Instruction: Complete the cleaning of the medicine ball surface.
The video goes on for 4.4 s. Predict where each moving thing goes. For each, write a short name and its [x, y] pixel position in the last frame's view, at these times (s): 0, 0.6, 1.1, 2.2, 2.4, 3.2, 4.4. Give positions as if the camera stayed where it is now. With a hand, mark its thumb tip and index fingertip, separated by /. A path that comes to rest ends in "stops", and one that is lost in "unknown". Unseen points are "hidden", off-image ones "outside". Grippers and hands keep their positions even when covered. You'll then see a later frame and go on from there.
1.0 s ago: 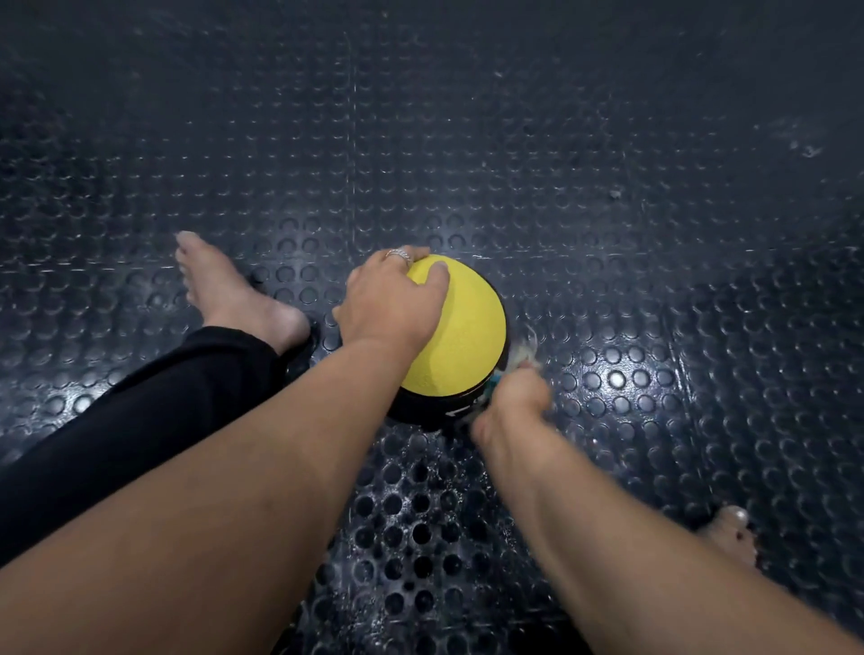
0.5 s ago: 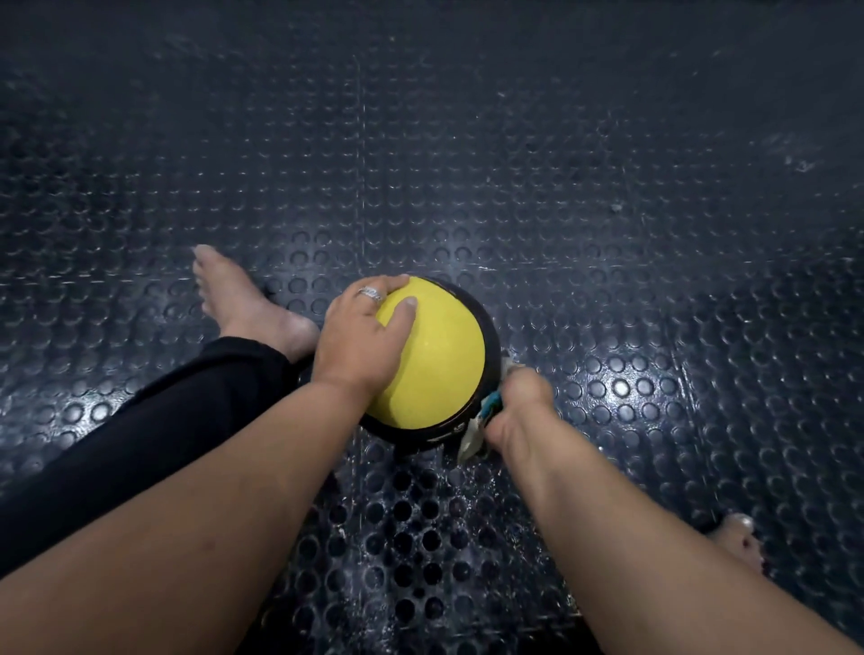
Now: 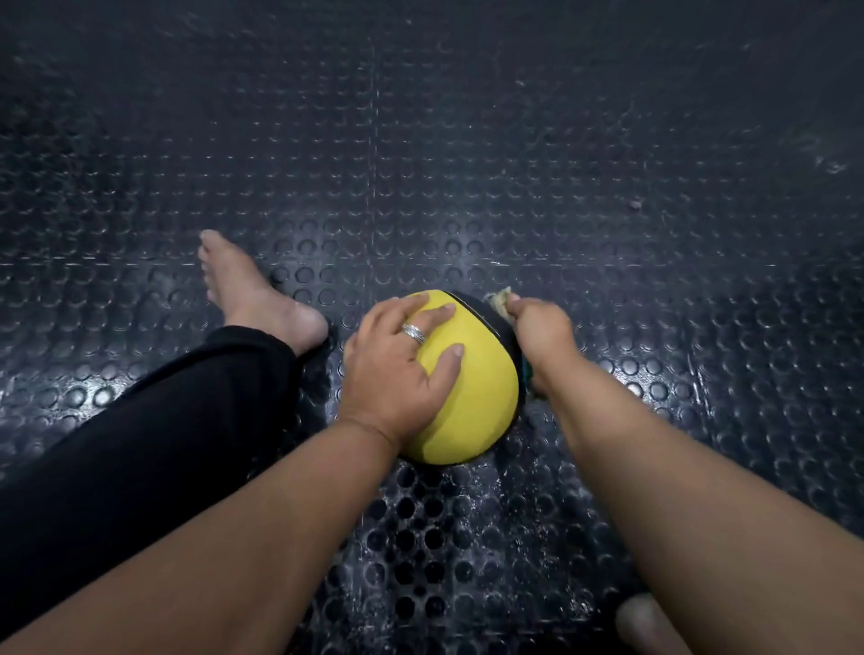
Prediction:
yellow and black medicine ball: [443, 377] [458, 378] [477, 395] [486, 394] [486, 394] [486, 394] [494, 383]
olive green cleaning cloth: [513, 331] [485, 291] [583, 461] [675, 444] [670, 454] [658, 458] [611, 462]
left hand: [455, 340]/[450, 309] [496, 345]/[489, 310] [545, 394]/[546, 336] [674, 437]/[651, 344] [663, 431]/[620, 408] [628, 437]/[618, 397] [531, 333]/[524, 301]
right hand: [508, 299]/[492, 315] [495, 277]/[489, 306] [612, 393]/[588, 405] [749, 361]/[717, 369] [719, 381]/[697, 388] [654, 405]/[650, 412] [590, 364]/[597, 341]

